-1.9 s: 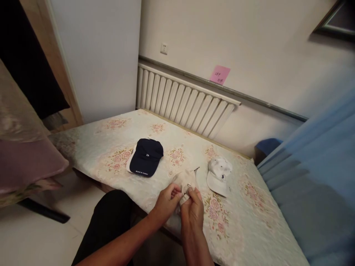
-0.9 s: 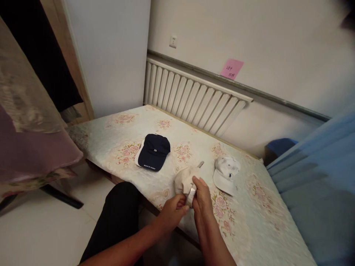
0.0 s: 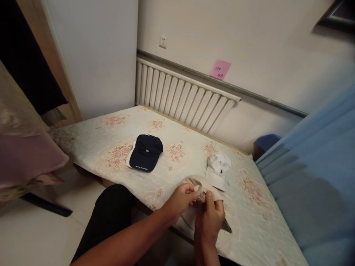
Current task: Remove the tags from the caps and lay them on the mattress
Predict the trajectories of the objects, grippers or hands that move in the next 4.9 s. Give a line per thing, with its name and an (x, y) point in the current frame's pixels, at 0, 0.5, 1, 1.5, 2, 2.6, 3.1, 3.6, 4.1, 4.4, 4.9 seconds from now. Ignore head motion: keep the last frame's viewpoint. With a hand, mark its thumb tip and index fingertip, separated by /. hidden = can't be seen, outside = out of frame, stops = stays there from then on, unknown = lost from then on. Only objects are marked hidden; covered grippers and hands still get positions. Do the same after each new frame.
beige baseball cap: (201, 197) (194, 196) (191, 194) (190, 195) (189, 196) (189, 196) (189, 198) stops
left hand: (200, 194)/(195, 196) (192, 192)/(187, 196) (189, 196)/(185, 198) (185, 199)/(187, 193) (187, 198)/(186, 197) (185, 196)/(182, 198) (182, 196)/(179, 197) (181, 197)/(178, 197) (180, 197)/(178, 197) (179, 198)/(177, 197) (181, 193)/(177, 197)
right hand: (209, 191)/(207, 192) (200, 196)/(199, 184) (194, 195)/(196, 186) (191, 195)/(192, 187) (189, 196)/(190, 187) (189, 196)/(191, 187) (186, 197)/(188, 186) (185, 199)/(186, 188) stops

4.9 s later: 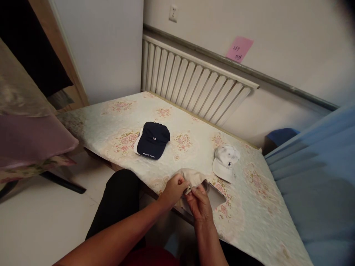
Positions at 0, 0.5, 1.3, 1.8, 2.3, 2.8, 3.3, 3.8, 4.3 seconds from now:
left hand: (189, 182)/(184, 186) (188, 186)/(184, 188) (187, 187)/(182, 186) (187, 189)/(182, 187) (185, 185)/(181, 186) (176, 189)/(173, 188) (172, 192)/(172, 188) (172, 191)/(173, 186) (171, 189)/(170, 183)
right hand: (192, 187)/(193, 177) (191, 187)/(193, 178) (189, 187)/(191, 180) (188, 187)/(191, 188) (187, 184)/(189, 190) (191, 181)/(192, 180) (188, 184)/(188, 181) (188, 177)/(188, 177) (177, 173)/(176, 169)

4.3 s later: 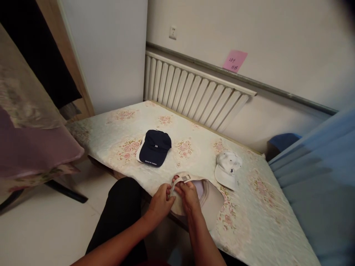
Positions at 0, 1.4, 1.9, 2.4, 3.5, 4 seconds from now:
beige baseball cap: (194, 197) (193, 199) (195, 198) (195, 193) (192, 187) (190, 186)
right hand: (179, 181)/(178, 176) (181, 213)/(175, 199) (179, 203)/(179, 193) (184, 192)/(182, 183) (182, 182)/(181, 175) (182, 183)/(180, 178)

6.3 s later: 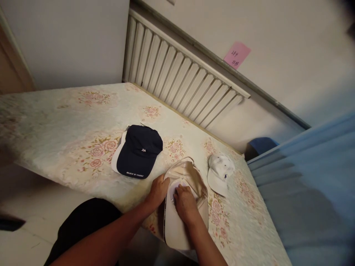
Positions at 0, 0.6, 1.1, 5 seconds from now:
right hand: (177, 195)/(174, 192) (178, 193)/(175, 182) (179, 189)/(178, 179) (177, 216)/(174, 205)

